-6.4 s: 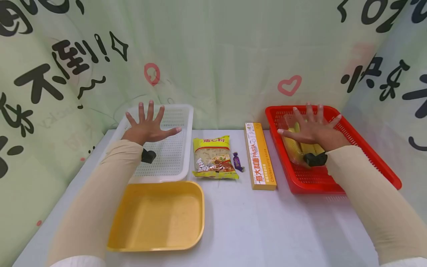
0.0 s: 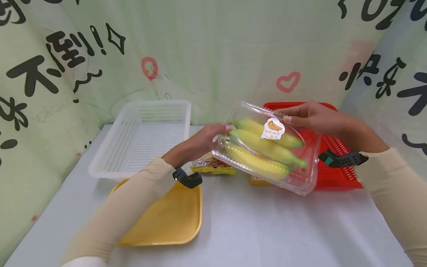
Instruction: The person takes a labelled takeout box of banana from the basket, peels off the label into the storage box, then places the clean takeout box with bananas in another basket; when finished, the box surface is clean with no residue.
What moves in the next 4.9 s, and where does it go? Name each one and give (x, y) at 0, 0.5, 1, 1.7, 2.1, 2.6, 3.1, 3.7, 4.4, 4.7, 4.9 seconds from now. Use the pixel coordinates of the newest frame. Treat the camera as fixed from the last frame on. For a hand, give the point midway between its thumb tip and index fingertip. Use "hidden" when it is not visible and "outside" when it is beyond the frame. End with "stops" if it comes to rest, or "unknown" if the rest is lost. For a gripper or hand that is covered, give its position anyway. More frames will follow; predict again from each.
clear plastic box of bananas: (266, 148) (256, 166) (253, 184) (250, 201) (246, 204) (247, 209) stops
white banana label sticker: (273, 129) (261, 148) (257, 167) (253, 186) (249, 189) (247, 194) stops
left hand: (239, 130) (228, 151) (222, 173) (223, 190) (211, 183) (214, 190) (225, 199) (225, 207) unknown
right hand: (283, 119) (270, 134) (263, 152) (258, 167) (255, 170) (252, 174) (250, 175) (251, 170) (251, 195) (251, 202) (252, 201)

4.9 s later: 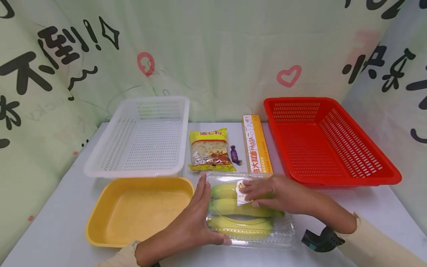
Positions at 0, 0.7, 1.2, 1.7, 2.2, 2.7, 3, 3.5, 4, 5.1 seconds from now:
white banana label sticker: (244, 192) (244, 186) (245, 183) (248, 177) (249, 174) (242, 174) (232, 176) (214, 179) (197, 185) (174, 190)
left hand: (224, 206) (224, 207) (224, 206) (224, 207) (224, 207) (224, 204) (219, 201) (206, 203) (185, 204) (120, 207)
right hand: (251, 201) (251, 188) (253, 183) (256, 173) (259, 169) (250, 169) (240, 171) (224, 175) (207, 179) (185, 185)

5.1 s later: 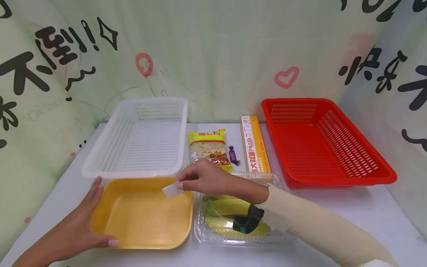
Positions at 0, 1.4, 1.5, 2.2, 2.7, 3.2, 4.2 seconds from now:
white banana label sticker: (173, 190) (178, 207) stops
left hand: (118, 208) (119, 212) (119, 212) (120, 212) (122, 210) (150, 211) (203, 212)
right hand: (184, 185) (179, 188) (179, 188) (192, 174) (211, 166) (235, 171) (265, 185)

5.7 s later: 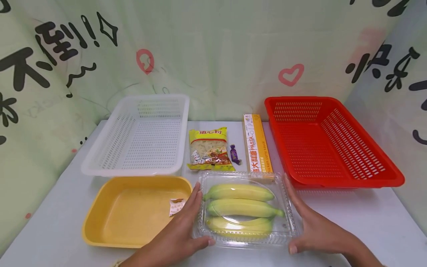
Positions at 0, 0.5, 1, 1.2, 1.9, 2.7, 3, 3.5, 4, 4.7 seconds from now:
clear plastic box of bananas: (244, 208) (244, 206) (245, 206) (245, 206) (240, 193) (222, 176) (214, 167) (194, 154) (175, 143) (150, 137)
left hand: (214, 211) (214, 211) (213, 211) (213, 211) (204, 195) (189, 179) (182, 171) (165, 156) (148, 146) (123, 137)
right hand: (288, 205) (288, 205) (288, 205) (289, 206) (283, 191) (265, 172) (260, 165) (238, 153) (217, 139) (192, 133)

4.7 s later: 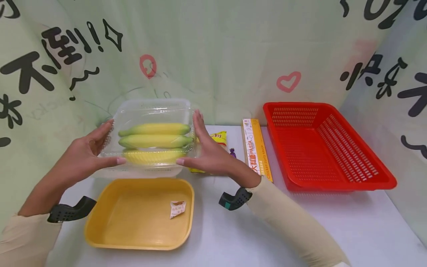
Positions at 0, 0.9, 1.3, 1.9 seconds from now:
clear plastic box of bananas: (153, 139) (139, 140) (139, 145) (140, 147)
left hand: (126, 139) (114, 138) (117, 142) (120, 143)
right hand: (193, 135) (173, 134) (172, 138) (173, 140)

